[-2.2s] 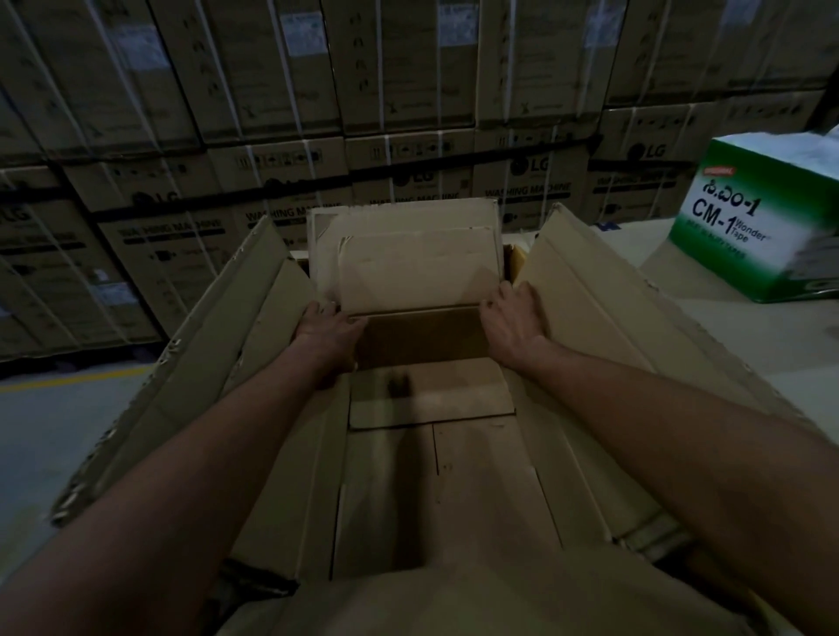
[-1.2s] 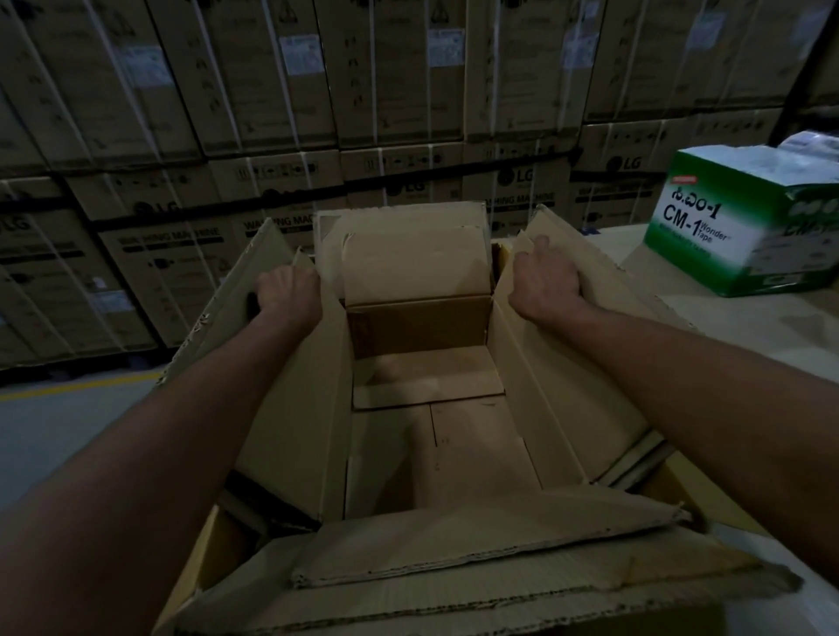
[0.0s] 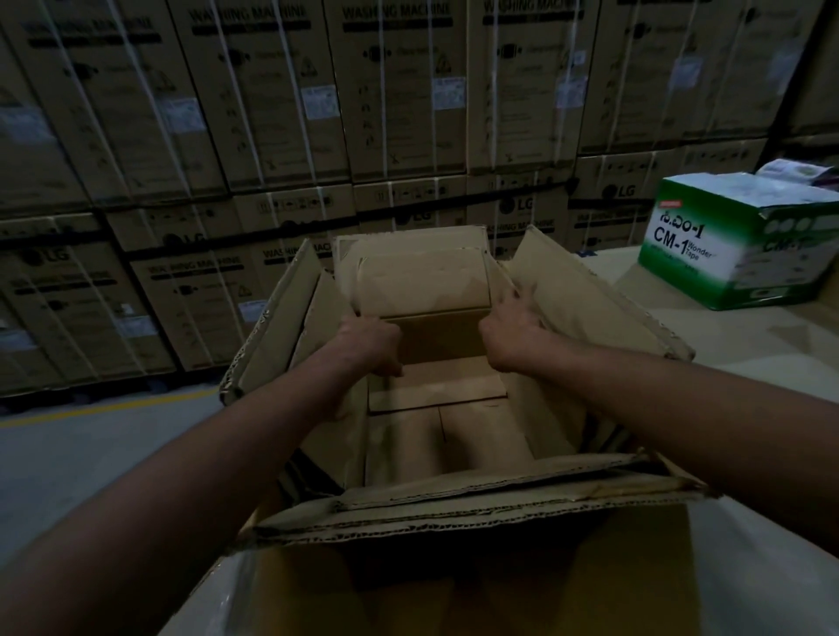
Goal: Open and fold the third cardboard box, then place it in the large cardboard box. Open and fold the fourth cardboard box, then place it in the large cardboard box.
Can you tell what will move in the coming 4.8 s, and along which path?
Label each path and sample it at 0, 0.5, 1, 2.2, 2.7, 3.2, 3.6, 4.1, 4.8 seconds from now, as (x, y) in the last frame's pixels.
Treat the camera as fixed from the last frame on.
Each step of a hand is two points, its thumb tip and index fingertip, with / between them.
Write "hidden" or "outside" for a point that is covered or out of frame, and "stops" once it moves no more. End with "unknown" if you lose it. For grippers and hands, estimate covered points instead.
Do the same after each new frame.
worn open cardboard box: (435, 387) (438, 385) (438, 381) (429, 382) (430, 388) (483, 363) stops
left hand: (402, 367)/(385, 347) (366, 375)/(356, 349) (327, 320)/(327, 317) (354, 337)/(353, 327) (422, 352)/(407, 330) (529, 369)/(505, 334) outside outside outside
right hand: (503, 344)/(510, 325) (536, 330)/(536, 292) (544, 305)/(543, 288) (499, 333)/(500, 323) (483, 340)/(487, 329) (560, 348)/(558, 319) outside outside outside

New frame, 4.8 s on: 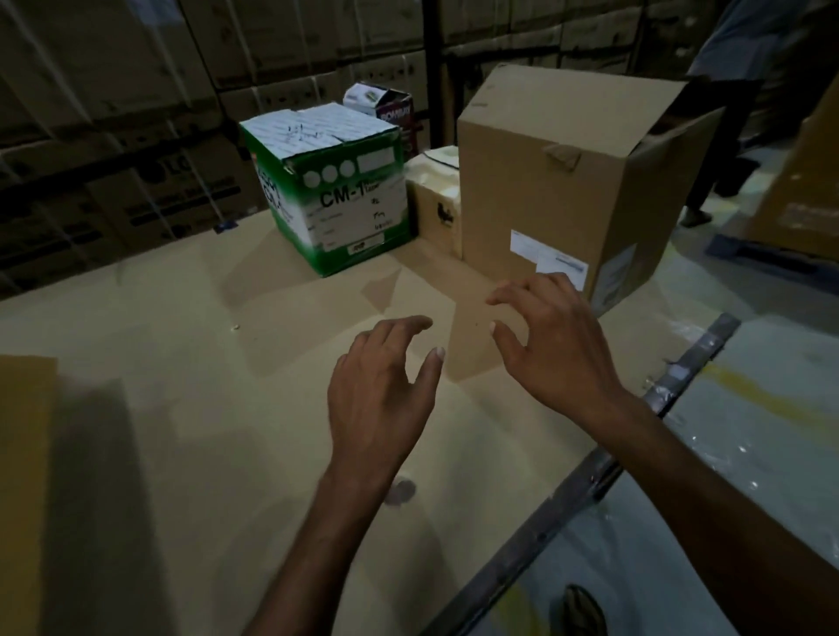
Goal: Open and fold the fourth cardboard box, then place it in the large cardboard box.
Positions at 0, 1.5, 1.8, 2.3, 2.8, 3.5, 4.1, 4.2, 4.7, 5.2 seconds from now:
brown cardboard box with white label: (577, 184) (623, 184) (664, 182) (774, 326) (675, 246) hidden hidden hidden hidden outside
left hand: (447, 342)/(435, 316) (641, 128)/(593, 123) (719, 132)/(658, 128) outside unknown
right hand: (501, 318)/(497, 293) (678, 101)/(675, 92) (752, 111)/(711, 124) outside outside unknown

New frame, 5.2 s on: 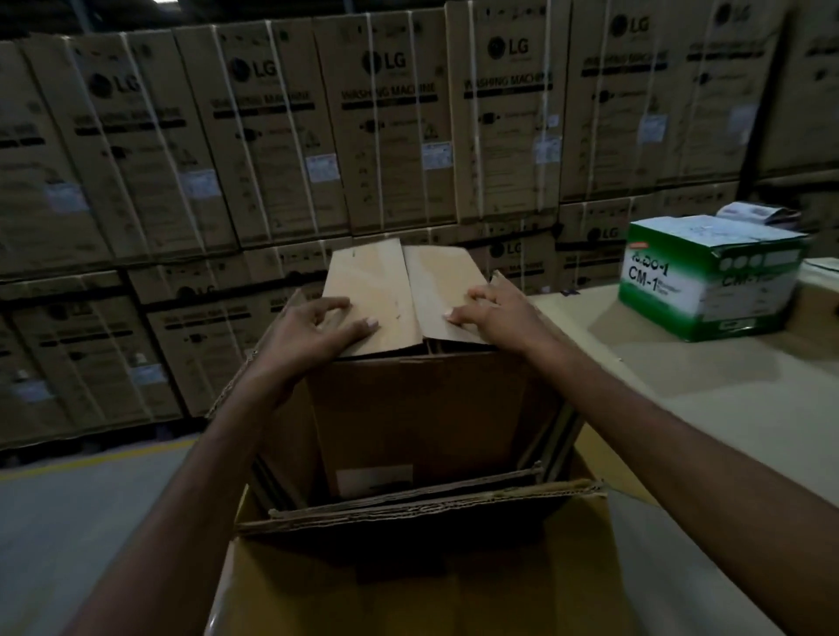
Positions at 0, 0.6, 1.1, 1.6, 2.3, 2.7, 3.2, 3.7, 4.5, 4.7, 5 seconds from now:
brown cardboard box with white label: (413, 361) (397, 377) (400, 374) (416, 375) (402, 379) (401, 377) (399, 374) (389, 372) (402, 373) (404, 370) (405, 394)
left hand: (376, 320)/(355, 302) (361, 336)/(354, 322) (430, 277)/(436, 260) (508, 340)/(521, 330) (306, 302)/(319, 287) (268, 350)/(273, 347) (343, 267)/(342, 280) (345, 420)/(350, 418) (365, 306)/(365, 267) (363, 277)/(364, 248) (373, 282)/(364, 289)
right hand: (448, 311)/(464, 293) (405, 328)/(431, 310) (453, 298)/(448, 258) (538, 329)/(530, 323) (330, 342)/(304, 306) (326, 338)/(305, 325) (395, 262)/(401, 281) (451, 407)/(430, 411) (414, 303)/(400, 266) (409, 284)/(395, 250) (395, 294)/(401, 284)

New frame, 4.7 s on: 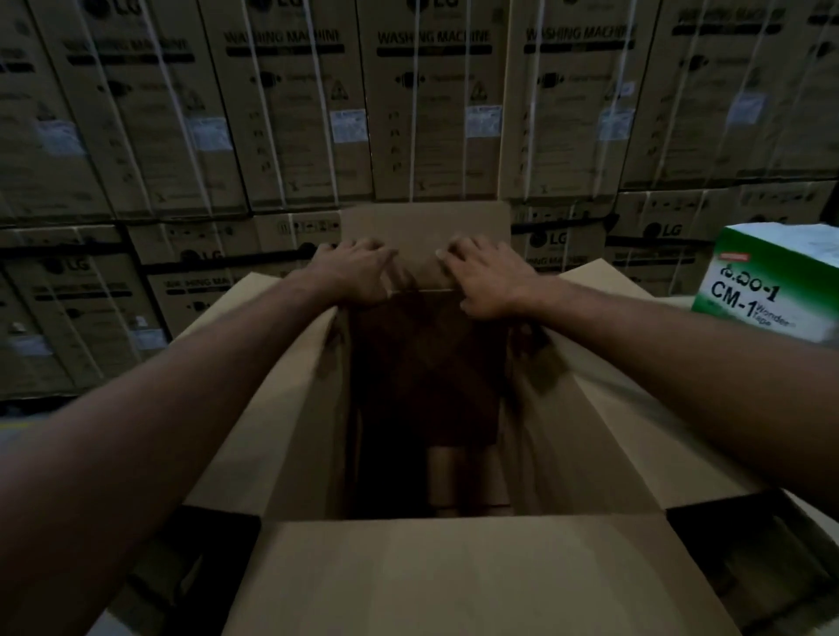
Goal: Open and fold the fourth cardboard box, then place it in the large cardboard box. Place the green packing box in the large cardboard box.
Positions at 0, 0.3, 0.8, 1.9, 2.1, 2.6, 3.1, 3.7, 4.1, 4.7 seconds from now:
brown cardboard box with white label: (439, 433) (436, 460) stops
left hand: (392, 290)/(396, 244) (405, 293)/(390, 299) (390, 287)/(398, 286) (571, 503)/(569, 444) outside outside outside outside outside outside
right hand: (457, 304)/(441, 251) (433, 311)/(442, 296) (437, 318)/(439, 291) (650, 449)/(639, 422) outside outside outside outside outside outside

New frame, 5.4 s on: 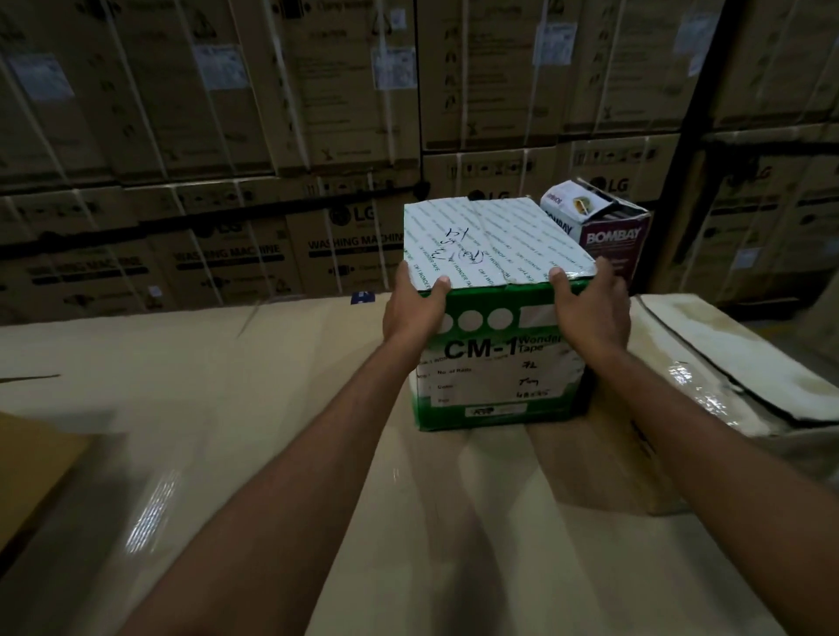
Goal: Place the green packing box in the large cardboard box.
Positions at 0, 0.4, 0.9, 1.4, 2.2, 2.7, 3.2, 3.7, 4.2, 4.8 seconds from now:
green and white CM-1 tape box: (496, 315) (493, 314) (405, 396) (92, 327) hidden hidden hidden hidden hidden outside
left hand: (447, 270)/(414, 262) (428, 311)/(401, 300) (242, 399)/(200, 387) unknown
right hand: (558, 270)/(600, 263) (565, 287)/(597, 295) (486, 372)/(535, 339) unknown

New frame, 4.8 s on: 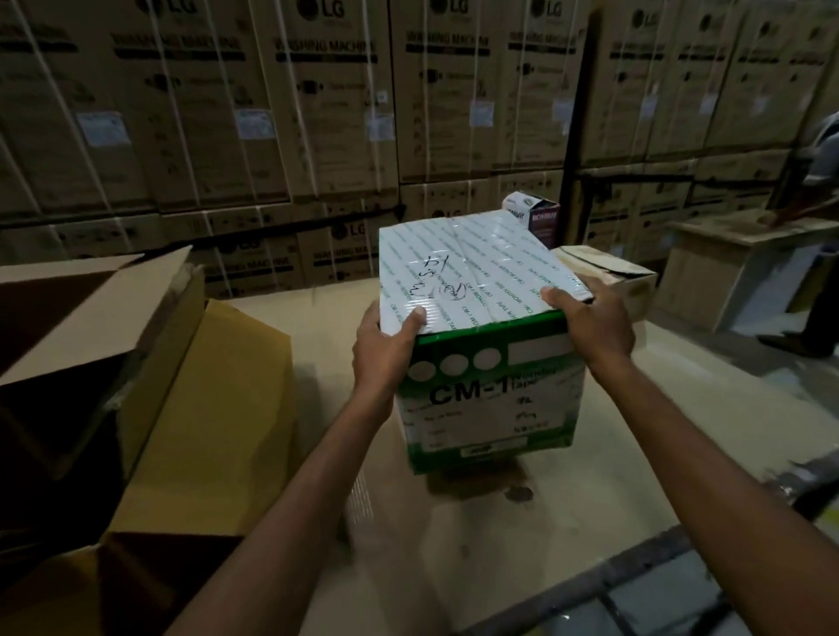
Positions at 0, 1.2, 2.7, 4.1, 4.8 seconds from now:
brown cardboard box with white label: (66, 341) (66, 341) (72, 332) (287, 132) (337, 295)
green and white CM-1 tape box: (482, 341) (388, 363) stops
left hand: (422, 308)/(402, 297) outside outside (39, 39)/outside (264, 234)/(245, 202)
right hand: (548, 286)/(566, 271) outside outside (312, 69)/(326, 35) (383, 226)/(394, 196)

